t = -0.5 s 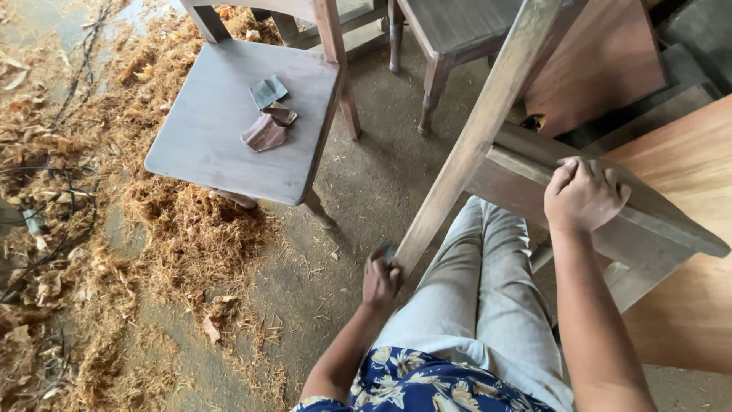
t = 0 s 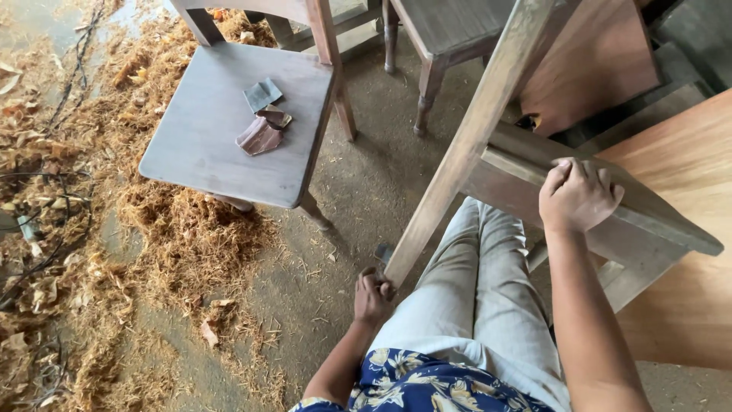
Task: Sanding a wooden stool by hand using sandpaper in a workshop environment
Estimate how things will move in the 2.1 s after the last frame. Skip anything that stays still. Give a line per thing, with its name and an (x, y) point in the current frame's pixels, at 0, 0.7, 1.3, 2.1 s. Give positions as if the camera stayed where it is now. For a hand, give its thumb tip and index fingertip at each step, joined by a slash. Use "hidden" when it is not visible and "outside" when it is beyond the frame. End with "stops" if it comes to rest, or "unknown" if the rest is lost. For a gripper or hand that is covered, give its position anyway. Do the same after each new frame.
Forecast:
left hand: (390, 276)/(378, 266) (390, 282)/(380, 276) (435, 198)/(423, 189) (418, 225)/(407, 216)

